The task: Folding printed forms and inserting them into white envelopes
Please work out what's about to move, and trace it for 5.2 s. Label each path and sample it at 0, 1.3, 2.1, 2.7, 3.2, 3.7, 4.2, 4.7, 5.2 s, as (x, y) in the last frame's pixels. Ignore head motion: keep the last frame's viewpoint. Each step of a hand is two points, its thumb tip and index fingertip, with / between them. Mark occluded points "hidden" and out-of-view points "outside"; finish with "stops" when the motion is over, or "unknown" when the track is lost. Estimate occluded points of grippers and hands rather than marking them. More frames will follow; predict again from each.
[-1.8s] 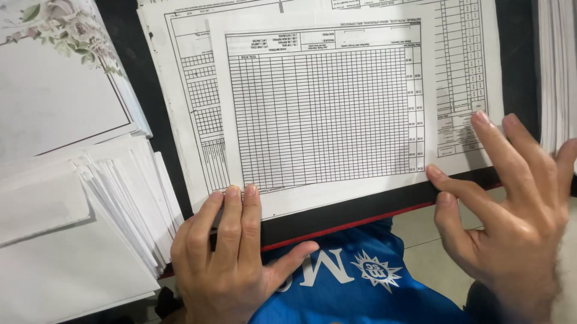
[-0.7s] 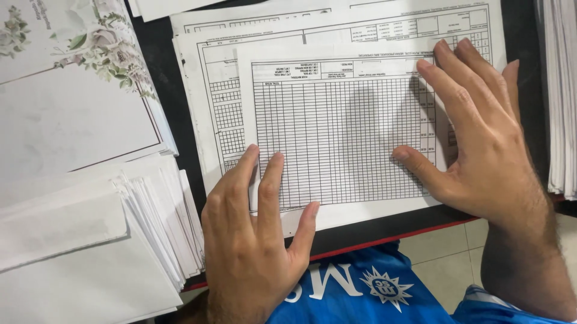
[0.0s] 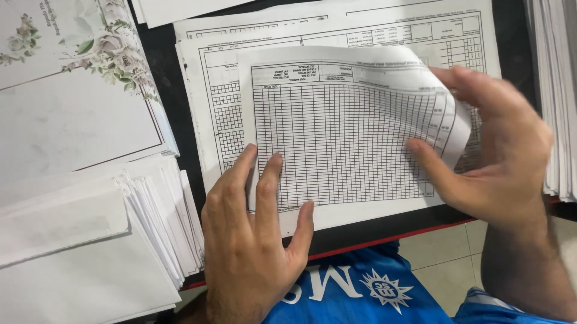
small printed paper form: (350, 140) (331, 128) (329, 131) (330, 131) (328, 131) (327, 131) (327, 132) (343, 130) (346, 128)
left hand: (313, 202)/(276, 155) (359, 241)/(331, 170) (384, 210)/(387, 198) (383, 220)/(387, 201) (386, 220)/(388, 206) (381, 220)/(384, 204) (387, 230)/(380, 204) (355, 230)/(349, 201) (350, 226)/(343, 200)
right hand: (412, 141)/(459, 71) (447, 167)/(420, 188) (408, 187)/(401, 179) (410, 192)/(398, 177) (411, 193)/(399, 177) (409, 194)/(396, 177) (407, 192)/(397, 189) (421, 190)/(406, 184) (434, 189)/(419, 173)

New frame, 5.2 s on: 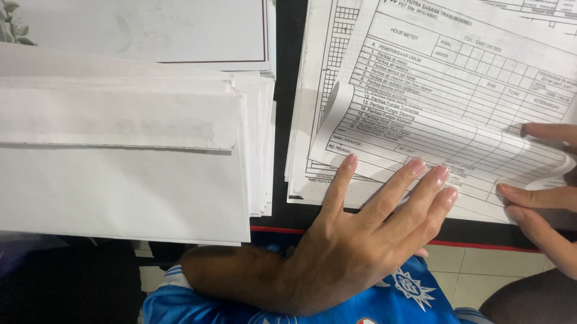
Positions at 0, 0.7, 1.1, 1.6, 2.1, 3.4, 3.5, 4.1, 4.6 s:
small printed paper form: (455, 108) (454, 104) (454, 107) (452, 107) (445, 111) (447, 108) (446, 110) (439, 110) (450, 112)
left hand: (440, 219)/(454, 190) (429, 242)/(462, 196) (426, 254)/(465, 198) (446, 256)/(472, 201) (459, 264)/(473, 202) (429, 254)/(466, 203) (432, 254)/(468, 203) (453, 258)/(468, 202) (415, 249)/(463, 204)
right hand: (518, 205)/(504, 183) (505, 200)/(485, 156) (504, 214)/(450, 134) (510, 224)/(508, 132) (512, 222)/(567, 158) (508, 223)/(507, 129) (507, 222)/(517, 134) (513, 222)/(549, 153) (499, 212)/(481, 152)

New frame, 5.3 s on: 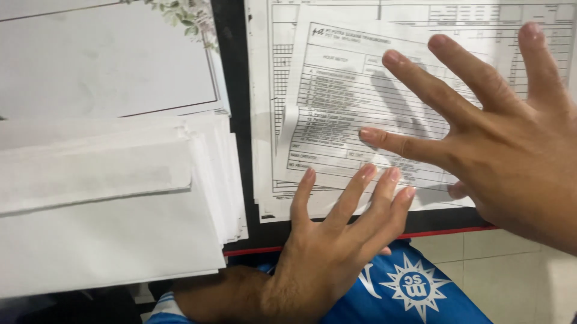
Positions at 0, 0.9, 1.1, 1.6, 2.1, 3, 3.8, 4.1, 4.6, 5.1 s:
left hand: (398, 216)/(410, 189) (399, 212)/(411, 194) (397, 209)/(406, 196) (391, 206)/(395, 197) (384, 204)/(389, 198) (379, 212)/(402, 193) (387, 211)/(409, 187) (404, 219)/(417, 185) (395, 257)/(422, 187) (372, 170)/(366, 118)
right hand: (453, 198)/(366, 125) (447, 168)/(340, 102) (421, 173)/(317, 100) (409, 167)/(299, 111) (413, 160)/(288, 123) (405, 174)/(271, 118) (465, 187)/(425, 126) (475, 205)/(465, 134) (460, 174)/(467, 131) (416, 176)/(416, 132)

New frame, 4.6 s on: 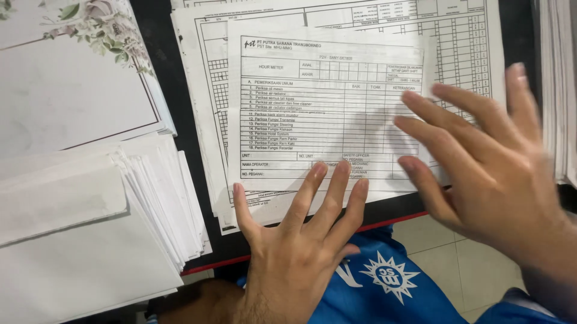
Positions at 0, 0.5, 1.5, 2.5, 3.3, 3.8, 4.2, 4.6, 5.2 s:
small printed paper form: (331, 112) (333, 108) (337, 111) (341, 116) (360, 166) (444, 134) (368, 145) (387, 186) (377, 187)
left hand: (359, 251)/(367, 181) (317, 171)/(300, 122) (312, 173)/(279, 112) (354, 219)/(286, 121) (322, 246)/(328, 227) (276, 218)/(269, 197) (280, 182)/(272, 144) (286, 193)/(292, 151) (299, 212)/(311, 172)
right hand: (400, 164)/(400, 122) (360, 171)/(352, 129) (400, 178)/(423, 127) (402, 207)/(427, 138) (457, 196)/(453, 183) (502, 148)/(566, 61) (499, 158)/(498, 100) (467, 166)/(464, 162) (462, 160)/(484, 142)

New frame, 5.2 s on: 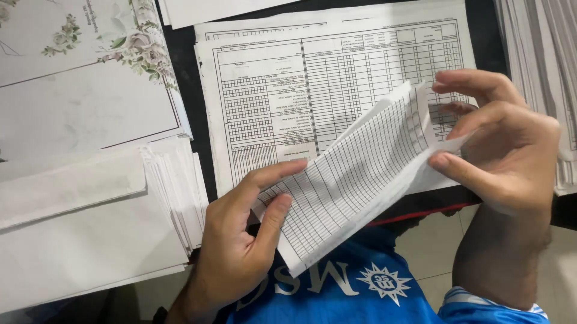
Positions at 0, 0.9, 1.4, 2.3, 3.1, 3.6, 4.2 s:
small printed paper form: (356, 180) (358, 200) (355, 223) (341, 230) (336, 232) stops
left hand: (288, 196)/(298, 165) (279, 241)/(302, 199) (340, 237)/(346, 176) (330, 216)/(343, 171) (327, 216)/(340, 173) stops
right hand: (431, 159)/(449, 143) (407, 161)/(442, 97) (371, 191)/(392, 131) (364, 173)/(371, 154) (366, 167)/(366, 155) (365, 166)/(366, 155) (373, 161)/(370, 149)

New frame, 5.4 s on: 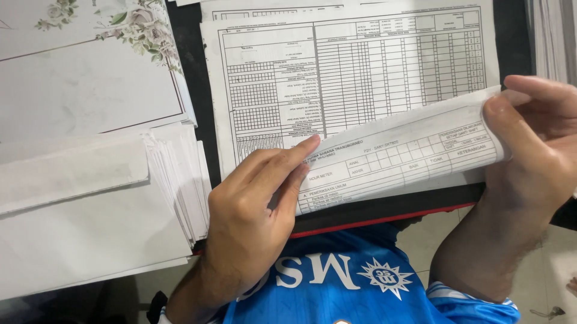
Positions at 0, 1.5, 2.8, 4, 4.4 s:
small printed paper form: (397, 153) (342, 148) (321, 154) (331, 155) (332, 152)
left hand: (307, 170)/(313, 137) (284, 179)/(292, 135) (274, 188)/(283, 138) (266, 193)/(287, 138) (265, 191)/(288, 138)
right hand: (491, 100)/(514, 81) (406, 137)/(400, 117) (289, 187)/(398, 156) (331, 181)/(433, 162) (388, 173)/(439, 127)

